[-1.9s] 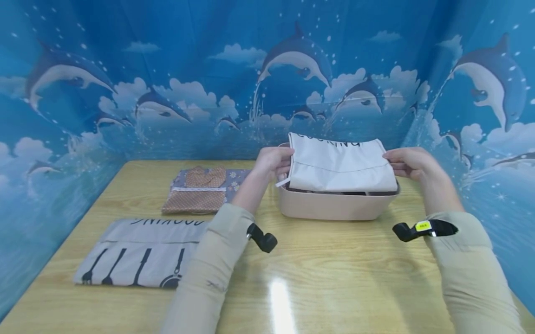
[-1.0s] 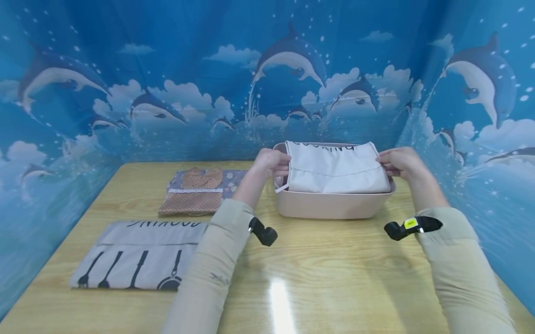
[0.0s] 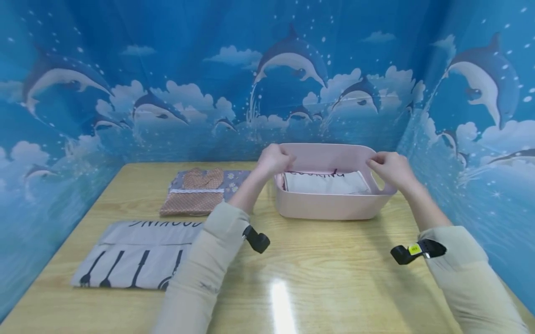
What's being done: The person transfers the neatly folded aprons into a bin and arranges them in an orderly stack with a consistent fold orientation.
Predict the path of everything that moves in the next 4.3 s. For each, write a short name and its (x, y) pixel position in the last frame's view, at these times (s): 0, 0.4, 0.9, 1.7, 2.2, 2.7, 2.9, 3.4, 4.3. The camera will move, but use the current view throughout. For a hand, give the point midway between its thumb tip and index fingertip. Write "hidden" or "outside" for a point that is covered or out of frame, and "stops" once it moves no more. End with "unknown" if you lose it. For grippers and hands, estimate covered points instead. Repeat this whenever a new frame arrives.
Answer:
left hand: (290, 161) (287, 162) (279, 166) (261, 180) (243, 187) (225, 190) (218, 188) (195, 194) (152, 207)
right hand: (368, 160) (361, 164) (353, 167) (326, 178) (308, 184) (287, 193) (280, 195) (262, 197) (226, 218)

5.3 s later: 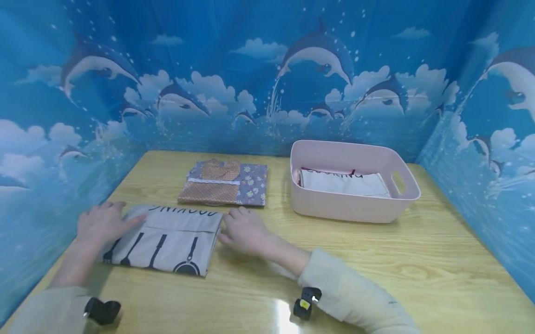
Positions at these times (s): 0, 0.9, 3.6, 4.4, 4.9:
folded apron with black utensil print: (164, 240) (164, 241) (182, 222) (195, 221) (203, 217)
left hand: (132, 209) (125, 218) (137, 207) (148, 208) (155, 204)
right hand: (220, 229) (215, 229) (231, 210) (249, 206) (257, 202)

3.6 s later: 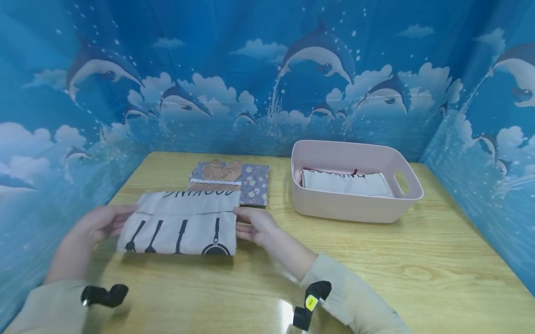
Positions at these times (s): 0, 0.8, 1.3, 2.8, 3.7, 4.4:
folded apron with black utensil print: (181, 222) (197, 219) (204, 216) (235, 196) (256, 189) (271, 186)
left hand: (140, 208) (151, 208) (157, 204) (186, 179) (206, 172) (220, 168)
right hand: (232, 210) (250, 206) (258, 202) (289, 187) (310, 182) (324, 180)

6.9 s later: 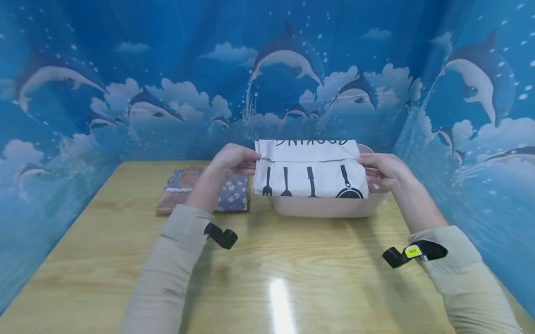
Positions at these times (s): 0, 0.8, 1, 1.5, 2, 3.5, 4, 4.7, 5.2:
folded apron with black utensil print: (310, 168) (315, 163) (316, 163) (317, 162) (326, 164) (316, 183) stops
left hand: (260, 157) (269, 152) (270, 152) (272, 150) (280, 150) (288, 154) (280, 163) (252, 167) (230, 168)
right hand: (356, 157) (362, 151) (363, 151) (364, 149) (370, 151) (356, 151) (347, 158) (330, 163) (306, 165)

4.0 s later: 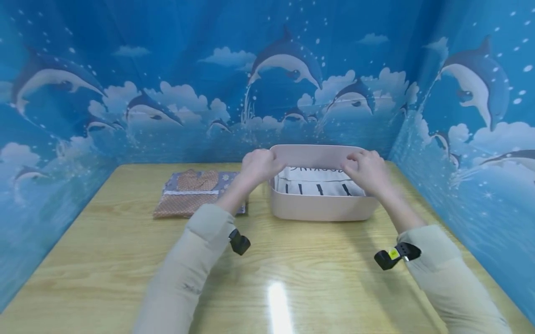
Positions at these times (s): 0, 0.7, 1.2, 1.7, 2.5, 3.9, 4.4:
folded purple floral apron with peach bow: (201, 193) (201, 193) (201, 193) (201, 193) (201, 193) (183, 194) (188, 196)
left hand: (279, 165) (251, 170) (229, 171) (208, 173) (182, 177) (159, 176) (158, 182)
right hand: (345, 161) (328, 165) (304, 168) (282, 169) (259, 170) (232, 179) (238, 179)

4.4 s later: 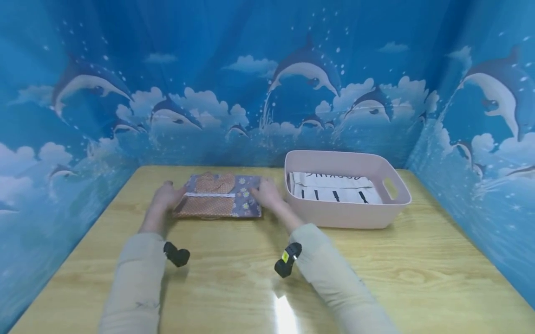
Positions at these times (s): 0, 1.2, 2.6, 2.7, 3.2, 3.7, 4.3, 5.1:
folded purple floral apron with peach bow: (218, 196) (220, 199) (221, 210) (220, 210) (215, 213) (211, 211) (208, 204) (224, 199)
right hand: (255, 182) (256, 188) (254, 198) (254, 198) (251, 200) (245, 197) (243, 189) (262, 175)

